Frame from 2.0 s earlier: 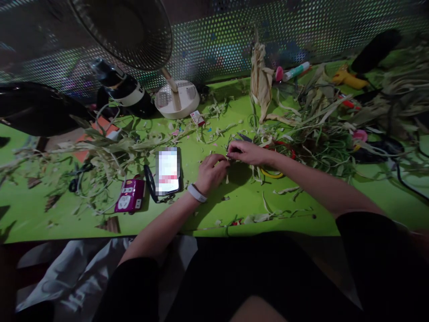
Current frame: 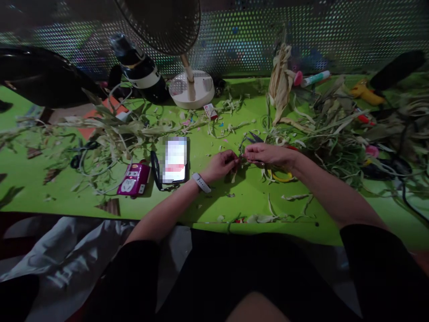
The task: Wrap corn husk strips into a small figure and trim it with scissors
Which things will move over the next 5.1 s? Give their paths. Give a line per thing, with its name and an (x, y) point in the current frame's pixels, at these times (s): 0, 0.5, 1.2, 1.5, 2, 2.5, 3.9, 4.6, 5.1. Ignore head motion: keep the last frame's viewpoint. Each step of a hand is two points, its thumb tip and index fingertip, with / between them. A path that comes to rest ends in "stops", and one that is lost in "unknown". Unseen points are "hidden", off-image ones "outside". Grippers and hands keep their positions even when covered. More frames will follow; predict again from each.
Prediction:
left hand: (239, 161)/(236, 164) (244, 168)/(245, 169) (245, 160)/(243, 167) (245, 161)/(243, 165) (243, 167)/(243, 161) (243, 169)/(242, 164) (241, 169)/(239, 165) stops
right hand: (239, 157)/(250, 160) (232, 151)/(243, 154) (247, 169)/(250, 165) (248, 166)/(250, 168) (250, 171)/(250, 171) (248, 168)/(242, 163) (243, 168)/(242, 166) stops

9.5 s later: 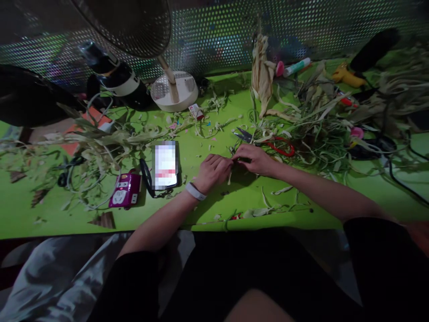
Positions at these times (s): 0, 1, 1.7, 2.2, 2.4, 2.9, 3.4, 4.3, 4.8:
small corn husk figure: (232, 164) (233, 160) (233, 160) (233, 156) (233, 156) (233, 156) (235, 152) (233, 158) (231, 163)
left hand: (230, 165)/(231, 165) (225, 166)/(229, 160) (223, 163)/(228, 163) (223, 161)/(227, 162) (223, 161)/(226, 162) (226, 160)/(226, 161) (227, 153)/(226, 153) (225, 148)/(221, 149) (229, 152)/(226, 155)
right hand: (235, 162)/(232, 162) (242, 162)/(241, 162) (239, 164)/(236, 162) (248, 158)/(250, 161) (252, 156)/(254, 159) (237, 159)/(241, 157) (248, 153)/(253, 157) (241, 152)/(242, 158) (237, 157)/(242, 164)

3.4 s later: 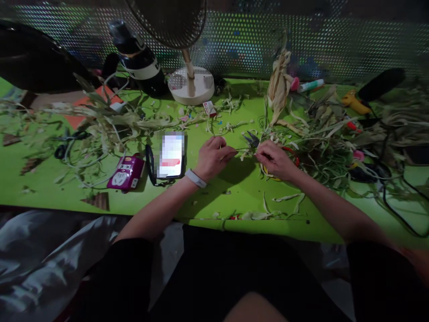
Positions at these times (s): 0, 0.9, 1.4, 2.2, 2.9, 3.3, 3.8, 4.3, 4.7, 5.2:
small corn husk figure: (243, 154) (242, 159) (240, 163) (244, 165) (246, 166) (244, 167) (244, 166) (244, 173) (243, 172) (239, 162)
left hand: (235, 153)/(234, 153) (236, 147)/(231, 149) (241, 152)/(236, 155) (244, 160)/(241, 159) (241, 171)/(243, 157) (249, 164)/(236, 160) (246, 161)/(243, 167) (250, 177)/(245, 176) (248, 174)/(243, 177) (236, 156)/(231, 161)
right hand: (257, 156)/(260, 161) (252, 154)/(251, 160) (248, 158)/(249, 166) (251, 160)/(250, 164) (249, 169)/(249, 172) (247, 172)/(248, 176) (244, 177)/(246, 180) (245, 164)/(249, 171) (245, 165)/(248, 168) (244, 169)/(246, 168)

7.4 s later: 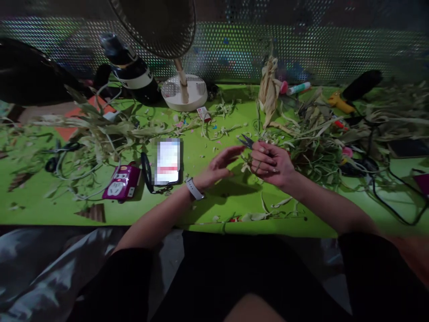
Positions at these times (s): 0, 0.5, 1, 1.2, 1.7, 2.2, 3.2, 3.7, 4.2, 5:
small corn husk figure: (247, 163) (237, 159) (237, 161) (239, 160) (237, 161) (234, 160) (234, 154) (234, 150) (207, 134) (214, 135)
left hand: (237, 175)/(242, 151) (241, 168)/(230, 157) (241, 166)/(236, 161) (242, 167)/(235, 159) (238, 162)/(233, 156) (232, 157)/(228, 157) (236, 160)/(235, 158) (230, 155)/(228, 154) (207, 135)/(204, 137) (211, 139)/(209, 138)
right hand: (256, 141)/(266, 153) (246, 142)/(254, 137) (237, 153)/(243, 157) (239, 151)/(244, 156) (241, 155)/(243, 162) (239, 158)/(239, 161) (237, 157)/(244, 160) (242, 153)/(246, 158) (266, 156)/(255, 146) (275, 165)/(277, 162)

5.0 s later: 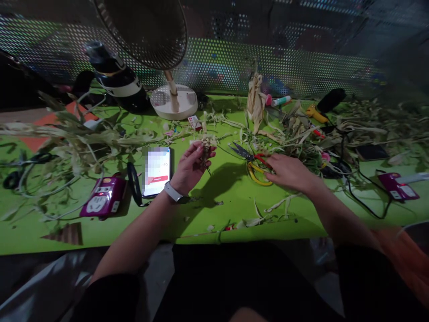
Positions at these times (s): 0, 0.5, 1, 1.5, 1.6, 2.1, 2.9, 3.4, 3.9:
small corn husk figure: (208, 144) (208, 104) (197, 112) (205, 122) (204, 123) (210, 131) (213, 132) (213, 131) (201, 124)
scissors with red and yellow handles: (254, 162) (254, 163) (249, 173) (241, 167) (238, 165) (238, 164) (241, 164) (242, 177) (259, 152)
left hand: (205, 147)/(203, 147) (201, 108)/(202, 104) (200, 123)/(195, 118) (207, 130)/(204, 125) (208, 130)/(207, 126) (214, 138)/(208, 133) (215, 143)/(210, 135) (212, 137)/(210, 132) (199, 126)/(200, 130)
right hand: (266, 171)/(267, 168) (262, 174)/(261, 160) (252, 177)/(259, 171) (241, 183)/(242, 175) (238, 183)/(241, 174) (231, 179)/(240, 171) (231, 178)/(242, 174) (237, 195)/(244, 182) (256, 164)/(247, 168)

